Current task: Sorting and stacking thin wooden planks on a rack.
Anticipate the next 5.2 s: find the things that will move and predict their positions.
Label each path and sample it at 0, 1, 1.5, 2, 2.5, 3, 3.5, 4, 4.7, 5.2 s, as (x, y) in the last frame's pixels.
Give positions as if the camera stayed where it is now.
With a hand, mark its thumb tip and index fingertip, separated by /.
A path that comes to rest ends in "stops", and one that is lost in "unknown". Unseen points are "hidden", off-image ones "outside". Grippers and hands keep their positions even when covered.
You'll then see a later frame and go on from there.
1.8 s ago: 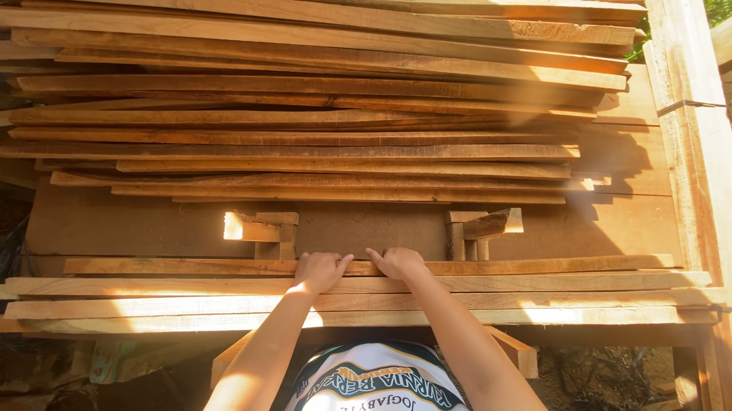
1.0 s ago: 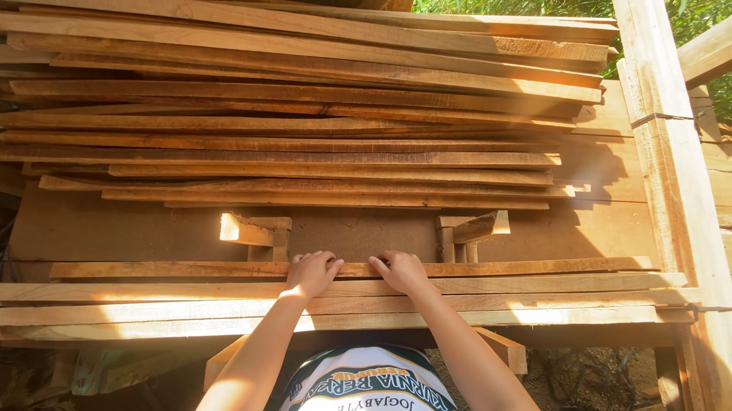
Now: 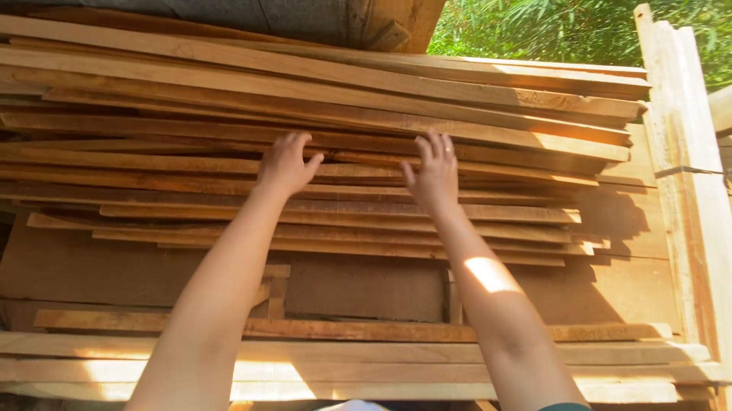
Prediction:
long pale wooden plank: (326, 71) (352, 137) (364, 218) (363, 291) (347, 308) (351, 325) (349, 328) (348, 333) (357, 331) (356, 333)
orange-brown wooden plank: (355, 330) (355, 330) (355, 330) (355, 330) (365, 333) stops
left hand: (317, 157)/(308, 140) (282, 124)/(277, 104) (330, 227)/(311, 211) (349, 308)/(344, 307) (358, 343)/(341, 322) (359, 348)/(342, 324) (359, 360)/(343, 338) (366, 361)/(364, 340) (342, 312)/(331, 327) (341, 320)/(334, 330)
right hand: (404, 162)/(418, 140) (430, 169)/(442, 148) (429, 237)/(450, 193) (383, 311)/(410, 323) (376, 339)/(396, 342) (373, 357)/(383, 337) (363, 357)/(379, 333) (375, 349)/(383, 328) (362, 315)/(385, 326) (369, 315)/(384, 329)

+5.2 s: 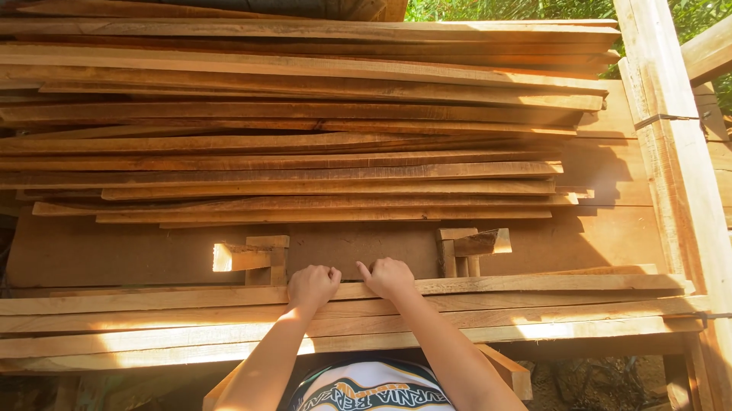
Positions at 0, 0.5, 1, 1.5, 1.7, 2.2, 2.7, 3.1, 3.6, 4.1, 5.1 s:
long pale wooden plank: (349, 290) (351, 287) (346, 283) (338, 262) (336, 264) (336, 264) (354, 282) (343, 325) (342, 327) (342, 327) (351, 350)
orange-brown wooden plank: (360, 288) (360, 288) (360, 288) (360, 288) (360, 288) (360, 288) (360, 288) (350, 290) (354, 291) (354, 287) (352, 311)
left hand: (332, 274)/(326, 286) (337, 271)/(328, 287) (330, 269)/(324, 271) (338, 286)/(335, 273) (342, 293)/(340, 275) (353, 298)/(341, 278) (341, 283)/(345, 276) (334, 304)/(335, 286) (337, 302)/(335, 297) (334, 296)/(333, 288) (343, 367)/(340, 342)
right hand: (359, 267)/(375, 282) (348, 272)/(377, 286) (358, 282)/(378, 284) (351, 265)/(361, 255) (348, 272)/(353, 257) (351, 274)/(353, 256) (359, 293)/(362, 274) (345, 345)/(353, 324) (370, 291)/(379, 291) (370, 292)/(376, 284) (363, 321)/(369, 318)

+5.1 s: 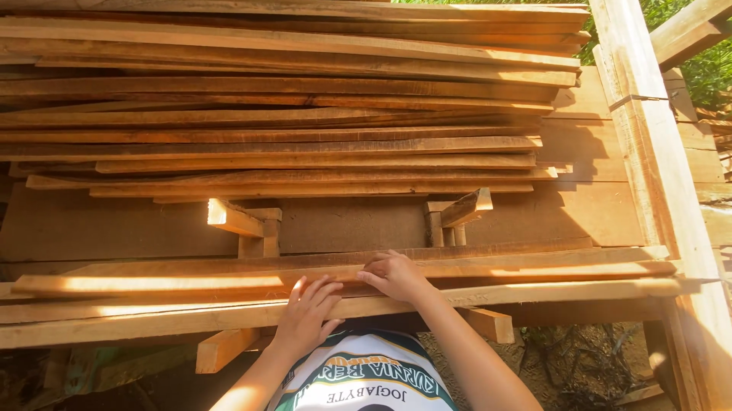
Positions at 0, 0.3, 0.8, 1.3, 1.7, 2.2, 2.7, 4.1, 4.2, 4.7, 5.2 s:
long pale wooden plank: (349, 307) (350, 305) (347, 249) (347, 252) (345, 250) (349, 252) (349, 247) (350, 255) (349, 253) stops
left hand: (341, 320)/(338, 297) (340, 318)/(339, 292) (342, 262)/(344, 245) (339, 254)/(335, 251) (339, 251)/(338, 243) (343, 260)/(336, 252) (348, 265)/(337, 253) (349, 267)/(338, 255) stops
right hand: (359, 274)/(366, 275) (355, 286)/(372, 283) (365, 256)/(366, 240) (366, 256)/(368, 243) (363, 256)/(368, 242) (364, 253)/(370, 245) (367, 256)/(374, 241) (358, 245)/(366, 252) (357, 245)/(367, 252) (356, 241)/(373, 250) (347, 237)/(373, 250)

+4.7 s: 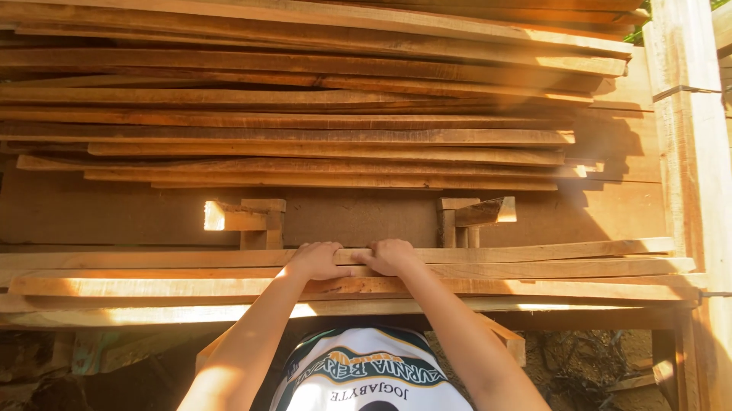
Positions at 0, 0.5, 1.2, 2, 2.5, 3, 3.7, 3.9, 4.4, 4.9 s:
long pale wooden plank: (350, 256) (346, 258) (342, 254) (348, 278) stops
orange-brown wooden plank: (350, 287) (350, 287) (350, 280) (354, 257) (353, 256) (352, 258) stops
left hand: (355, 271)/(341, 252) (356, 272)/(339, 253) (339, 250)/(339, 247) (347, 242)/(338, 260) (348, 243)/(337, 258) (356, 246)/(339, 260) (352, 245)/(338, 262) (348, 248)/(338, 262) (344, 250)/(332, 262) (336, 248)/(322, 260)
right hand: (360, 246)/(377, 253) (351, 242)/(377, 252) (373, 293)/(369, 273) (360, 269)/(370, 252) (361, 267)/(372, 251) (362, 275)/(370, 258) (352, 271)/(354, 254) (353, 244)/(376, 261) stops

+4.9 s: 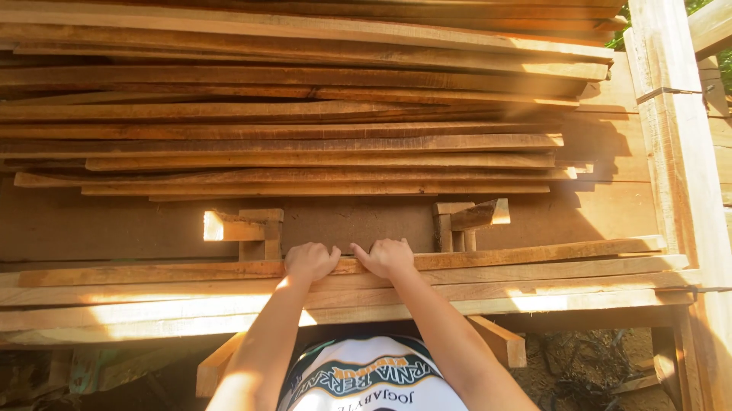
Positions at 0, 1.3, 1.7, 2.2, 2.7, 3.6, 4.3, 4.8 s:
left hand: (333, 251)/(320, 265) (316, 251)/(310, 259) (324, 252)/(318, 265) (339, 250)/(327, 257) (344, 256)/(322, 269) (339, 325)/(347, 266) (339, 330)/(344, 271) (358, 310)/(340, 261)
right hand: (350, 247)/(377, 260) (356, 268)/(360, 252) (353, 279)/(353, 261) (357, 246)/(382, 260) (366, 253)/(383, 267) (370, 323)/(367, 266) (368, 331)/(383, 285) (413, 317)/(400, 325)

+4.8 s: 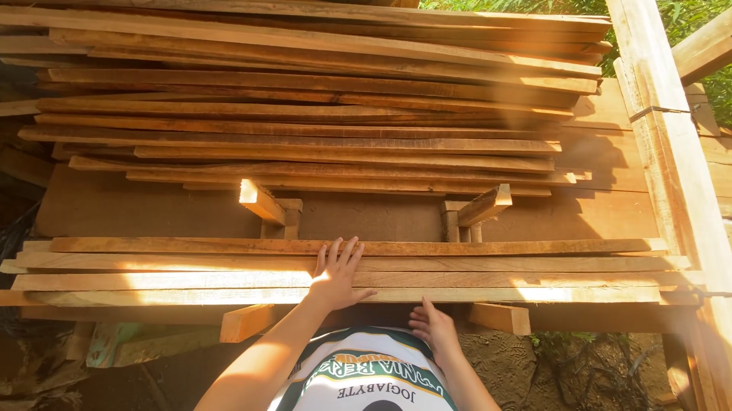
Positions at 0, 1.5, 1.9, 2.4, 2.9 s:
orange-brown wooden plank: (357, 248) (359, 224) stops
bunch of pale wooden planks: (359, 280) (358, 253) stops
left hand: (375, 292)/(359, 244) (310, 273)/(310, 279) (348, 292)/(323, 243) (338, 284)/(324, 239) (351, 274)/(318, 243)
right hand: (427, 299)/(414, 311) (416, 262)/(411, 271) (383, 276)/(414, 242) (386, 283)/(412, 243) (439, 277)/(441, 240)

